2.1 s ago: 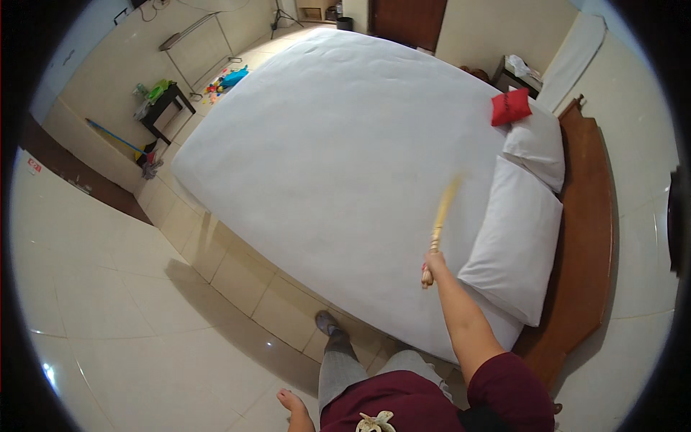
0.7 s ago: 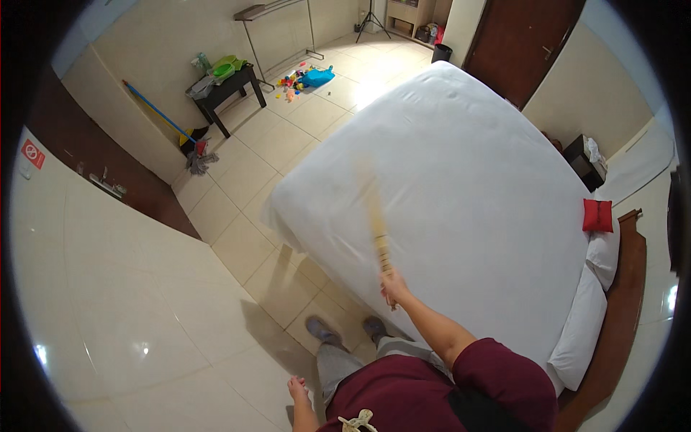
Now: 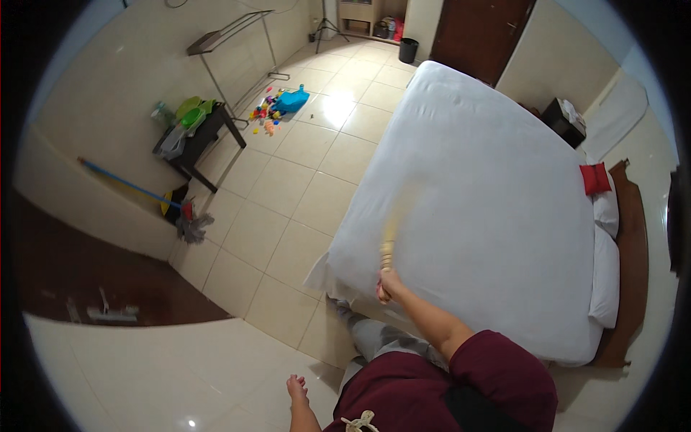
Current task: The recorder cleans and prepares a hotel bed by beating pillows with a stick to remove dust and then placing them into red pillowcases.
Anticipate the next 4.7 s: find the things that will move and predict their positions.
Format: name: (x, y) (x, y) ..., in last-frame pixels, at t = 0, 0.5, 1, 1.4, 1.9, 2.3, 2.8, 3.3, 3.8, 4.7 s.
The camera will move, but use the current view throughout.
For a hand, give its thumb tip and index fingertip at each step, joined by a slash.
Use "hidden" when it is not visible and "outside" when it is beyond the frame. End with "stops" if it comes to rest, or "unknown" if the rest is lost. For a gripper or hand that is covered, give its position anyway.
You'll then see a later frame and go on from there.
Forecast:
straw stick broom: (390, 235) (357, 189) (353, 177) (353, 156) (372, 121) (415, 99) (441, 91) (448, 79) (461, 84) (469, 82)
left hand: (291, 375)/(295, 376) (251, 330)/(254, 334) (223, 249)/(225, 254) (241, 184)/(240, 187) (284, 139)/(282, 143) (299, 120)/(299, 122) (352, 65)/(350, 68) (373, 58)/(370, 61) (404, 49)/(402, 51) (447, 60)/(444, 60)
right hand: (389, 264)/(392, 270) (353, 230)/(358, 230) (344, 209)/(354, 213) (361, 187)/(366, 192) (380, 139)/(382, 146) (404, 109)/(407, 117) (425, 92)/(425, 98) (440, 79)/(440, 85) (441, 73)/(437, 76) (463, 80)/(460, 84)

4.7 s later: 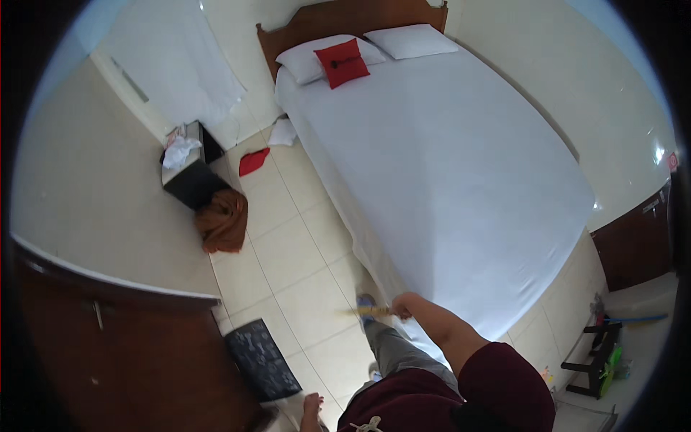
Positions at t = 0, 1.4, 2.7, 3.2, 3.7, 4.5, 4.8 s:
straw stick broom: (365, 312) (286, 148) (241, 153) (244, 164) (236, 165) (234, 184) (236, 183)
small white cushion insert: (282, 134) (282, 134) (282, 134) (286, 148) (257, 151) (249, 156) (250, 155)
red cushion cover: (254, 161) (254, 161) (254, 161) (254, 161) (254, 161) (239, 166) (243, 164)
small white cloth: hidden hidden (267, 127) (267, 127) (267, 127) (243, 152) (243, 148)
left hand: (316, 393)/(318, 394) (243, 221)/(244, 227) (248, 152)/(251, 155) (251, 163)/(254, 163) (245, 162)/(250, 164) (248, 177)/(252, 179) (251, 175)/(254, 177)
right hand: (386, 317)/(395, 315) (296, 161)/(301, 163) (248, 155)/(252, 160) (293, 150)/(306, 152) (271, 153)/(270, 158) (255, 161)/(254, 161) (257, 160)/(257, 158)

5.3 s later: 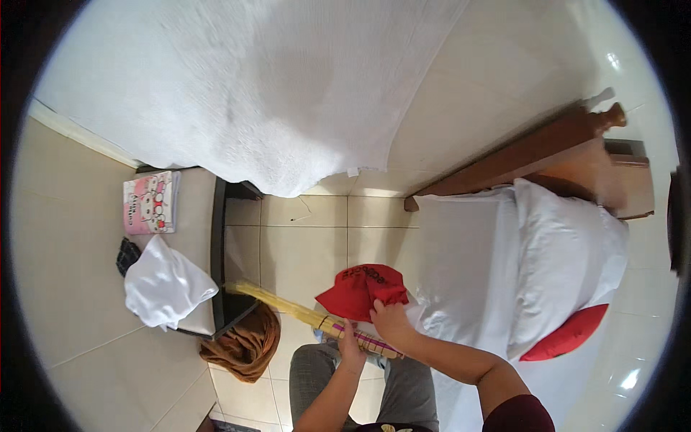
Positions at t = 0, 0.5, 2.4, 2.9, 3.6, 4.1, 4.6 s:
straw stick broom: (313, 319) (317, 358) outside outside outside outside outside
small white cushion insert: (363, 351) (402, 426) outside outside outside outside outside
red cushion cover: (364, 292) (379, 383) outside outside outside outside outside
small white cloth: (412, 314) outside hidden hidden hidden hidden hidden
left hand: (346, 321)/(355, 322) (358, 369)/(360, 365) outside outside outside outside outside
right hand: (376, 320)/(377, 316) outside/(294, 431) outside outside outside outside outside

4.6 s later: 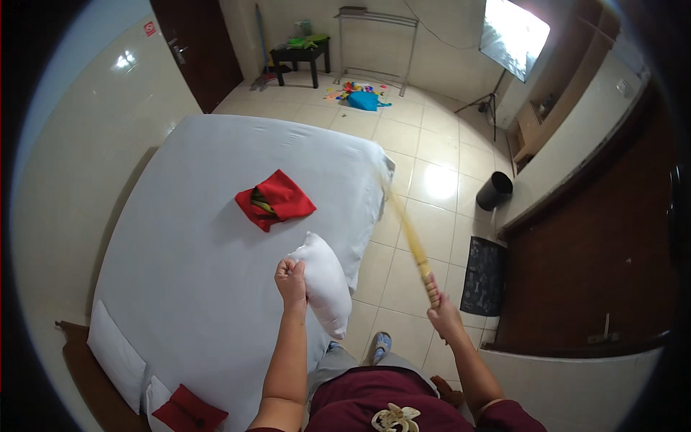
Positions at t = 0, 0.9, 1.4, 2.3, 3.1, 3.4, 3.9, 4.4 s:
straw stick broom: (415, 246) (406, 274) (453, 248) (373, 172) (427, 161) (470, 235) (458, 276) (451, 276)
small white cushion insert: (323, 283) (387, 270) (374, 270) (380, 264) (390, 271) (351, 252) (364, 239) (396, 253)
left hand: (303, 261)/(294, 271) (348, 258)/(349, 260) (326, 254)/(323, 264) (327, 265)/(333, 261) (360, 289)/(365, 278) (332, 282)/(336, 271) (341, 270)/(346, 259) (384, 272)/(385, 260)
right hand: (430, 310)/(437, 296) (464, 334)/(469, 323) (454, 329)/(460, 321) (413, 291)/(422, 269) (448, 294)/(458, 282) (460, 309)/(467, 303) (447, 324)/(453, 317) (459, 323)/(466, 318)

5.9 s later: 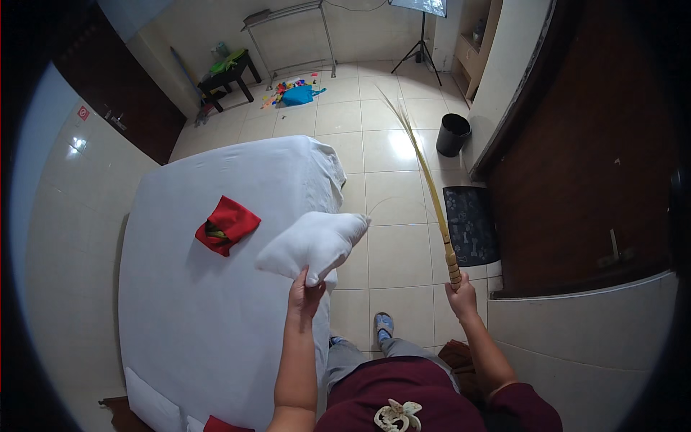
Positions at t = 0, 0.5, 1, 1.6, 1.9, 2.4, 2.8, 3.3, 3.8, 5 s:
straw stick broom: (435, 200) (352, 253) (422, 247) (339, 254) (306, 252) (313, 231) (264, 186) (245, 197) (249, 194) (289, 213)
small white cushion insert: (313, 245) (331, 247) (316, 264) (249, 256) (236, 258) (180, 288) (196, 298) (210, 276) stops
red cushion cover: (227, 226) (227, 226) (227, 226) (227, 226) (227, 226) (227, 226) (227, 226) (227, 226) (227, 226) (233, 213)
left hand: (307, 267)/(313, 263) (317, 270)/(314, 260) (296, 287)/(294, 283) (241, 287)/(245, 274) (238, 298)/(241, 284) (209, 318)/(215, 308) (241, 336)/(245, 331) (264, 341)/(250, 347) (239, 264)/(236, 259) (198, 209)/(214, 205)
right hand: (446, 288)/(455, 278) (435, 291)/(441, 282) (447, 290)/(450, 281) (402, 308)/(407, 299) (374, 301)/(380, 293) (344, 277)/(351, 267) (292, 219)/(296, 206) (269, 222)/(268, 211) (273, 221)/(274, 216) (336, 273)/(340, 263)

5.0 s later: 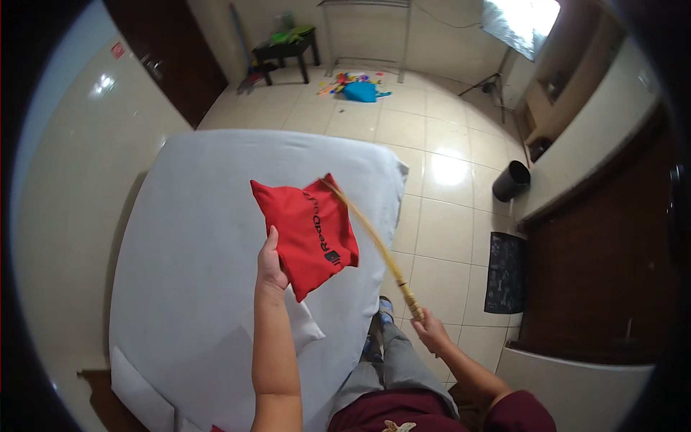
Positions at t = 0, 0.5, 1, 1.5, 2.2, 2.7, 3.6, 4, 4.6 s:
straw stick broom: (382, 251) (457, 283) (399, 275) (439, 305) (325, 187) stops
small white cushion insert: (303, 324) (303, 324) (303, 324) (303, 324) (303, 324) (303, 324) (303, 324) (303, 324) (299, 294)
red cushion cover: (309, 232) (389, 237) (395, 217) (388, 259) (307, 340) (377, 221) (285, 323) (258, 351) (286, 339)
left hand: (274, 227)/(294, 223) (374, 214)/(393, 217) (389, 199)/(406, 197) (382, 232)/(399, 236) (294, 329)/(304, 322) (300, 232)/(300, 228) (245, 358)/(244, 352) (286, 398)/(271, 391) (299, 372)/(288, 380)
right hand: (415, 323)/(419, 312) (444, 350)/(449, 346) (440, 376)/(446, 368) (449, 353)/(456, 347) (319, 286)/(289, 261) (444, 160)/(435, 154) (310, 283)/(303, 282) (299, 333)/(289, 333) (300, 295)/(306, 279)

